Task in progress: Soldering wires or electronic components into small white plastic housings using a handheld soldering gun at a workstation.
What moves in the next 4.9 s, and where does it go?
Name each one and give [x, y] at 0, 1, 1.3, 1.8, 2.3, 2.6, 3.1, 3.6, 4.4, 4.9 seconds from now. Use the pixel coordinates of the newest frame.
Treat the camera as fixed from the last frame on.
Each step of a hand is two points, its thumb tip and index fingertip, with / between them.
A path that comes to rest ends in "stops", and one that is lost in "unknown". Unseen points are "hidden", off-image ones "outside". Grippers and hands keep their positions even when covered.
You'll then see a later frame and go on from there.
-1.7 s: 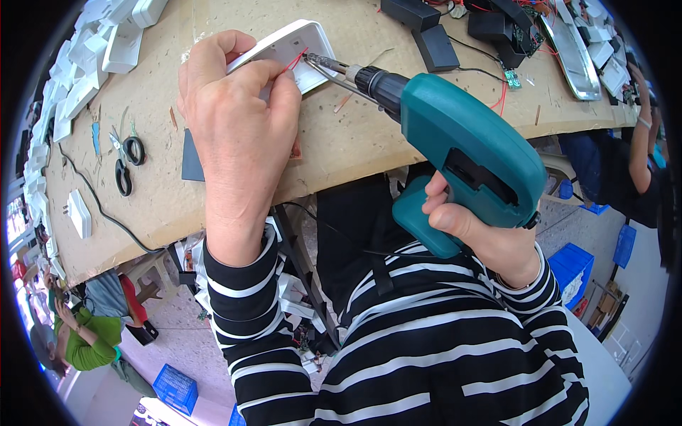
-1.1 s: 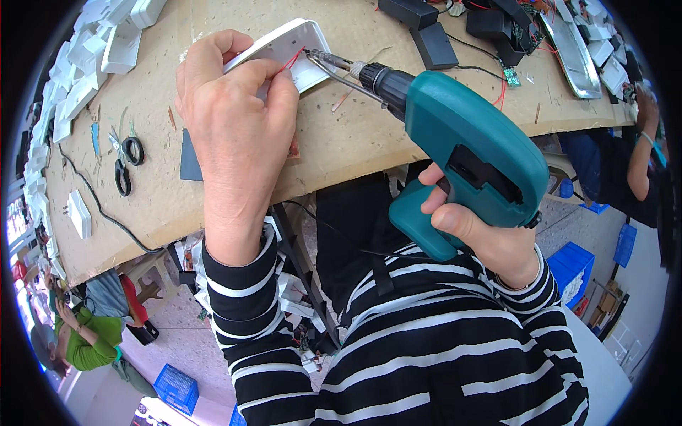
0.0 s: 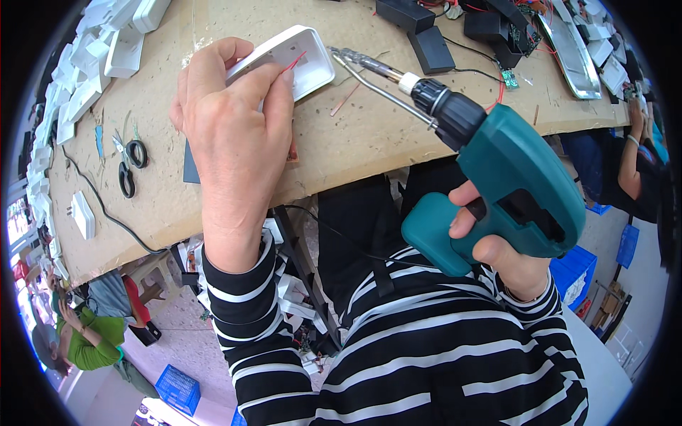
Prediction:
teal soldering gun: [511, 176] [524, 175] [512, 180] [485, 168] [469, 153] [462, 147] stops
right hand: [477, 252]/[473, 154] [493, 245]/[484, 158] [475, 250]/[472, 159] [441, 245]/[446, 159] [429, 234]/[435, 149] [424, 226]/[426, 155] [422, 220]/[425, 167] [415, 218]/[429, 166] [420, 220]/[426, 170] [415, 220]/[427, 173]

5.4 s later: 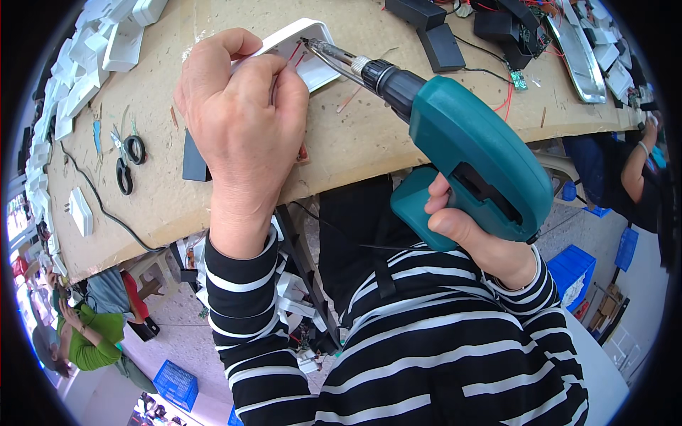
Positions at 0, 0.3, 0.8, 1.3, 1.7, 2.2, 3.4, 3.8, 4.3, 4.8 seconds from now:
teal soldering gun: [472, 151] [469, 152] [465, 146] [469, 151] [462, 147] [462, 147] [467, 151] [473, 159] [523, 176] [492, 60]
white plastic housing with red wires: [296, 56] [296, 57] [295, 56] [296, 56] [295, 56] hidden [295, 55] [295, 59] [276, 59] [273, 75]
right hand: [423, 224]/[438, 169] [421, 226]/[435, 172] [420, 217]/[435, 168] [422, 223]/[436, 171] [416, 217]/[431, 164] [418, 215]/[435, 153] [420, 217]/[435, 154] [424, 223]/[443, 156] [453, 251]/[469, 158] [438, 95]/[449, 32]

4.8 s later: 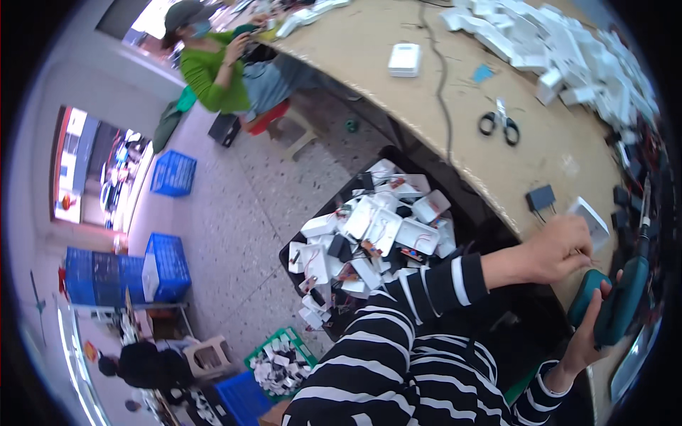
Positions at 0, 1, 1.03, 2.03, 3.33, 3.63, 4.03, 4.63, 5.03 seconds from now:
teal soldering gun: [622, 300] [620, 270] [620, 270] [630, 268] [564, 368] [567, 362] [576, 342] [586, 326] [587, 322]
left hand: [583, 264]/[582, 257] [578, 266]/[579, 258] [579, 265]/[579, 258] [579, 264]/[581, 258] [581, 222]/[584, 221] stops
right hand: [603, 294]/[623, 280] [598, 266]/[614, 255] [598, 266]/[614, 254] [604, 266]/[619, 248] [539, 364]/[560, 350] [541, 356]/[565, 342] [549, 342]/[573, 327] [560, 329]/[580, 314] [561, 327]/[583, 313]

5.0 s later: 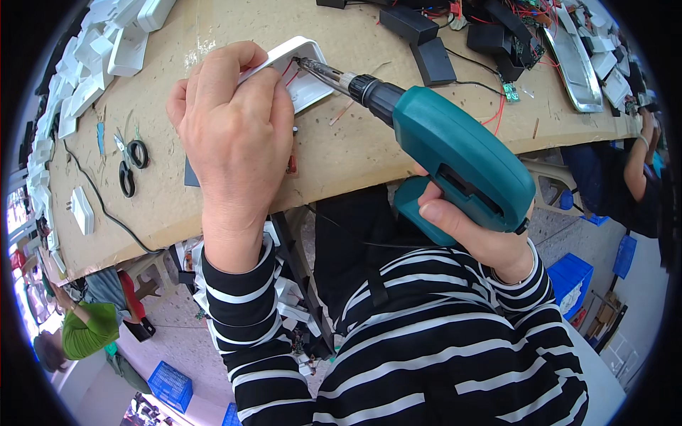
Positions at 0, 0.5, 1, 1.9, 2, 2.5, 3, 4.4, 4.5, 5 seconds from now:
teal soldering gun: [456, 152] [453, 154] [459, 157] [454, 157] [455, 158] [494, 187] [492, 184] [450, 152] [450, 152] [464, 166]
right hand: [423, 208]/[433, 153] [421, 210]/[434, 152] [423, 213]/[435, 156] [419, 213]/[431, 160] [419, 214]/[431, 161] [448, 239]/[459, 170] [452, 239]/[463, 162] [416, 210]/[428, 170] [415, 211]/[427, 169] [427, 221]/[437, 162]

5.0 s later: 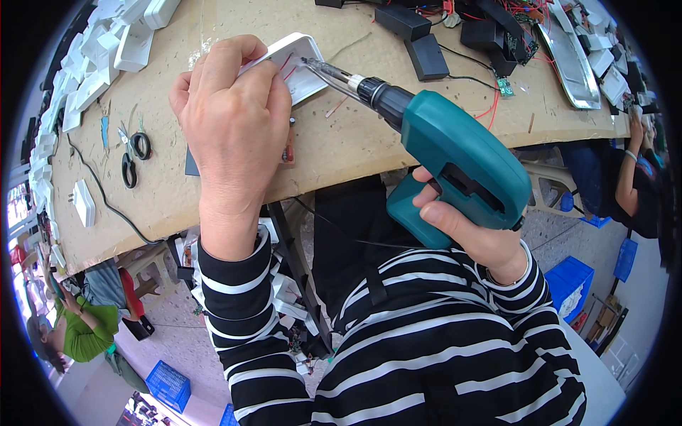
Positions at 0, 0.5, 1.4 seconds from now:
teal soldering gun: [458, 155] [488, 155] [499, 152]
right hand: [422, 211]/[432, 153] [448, 215]/[457, 138] [463, 195]/[463, 140]

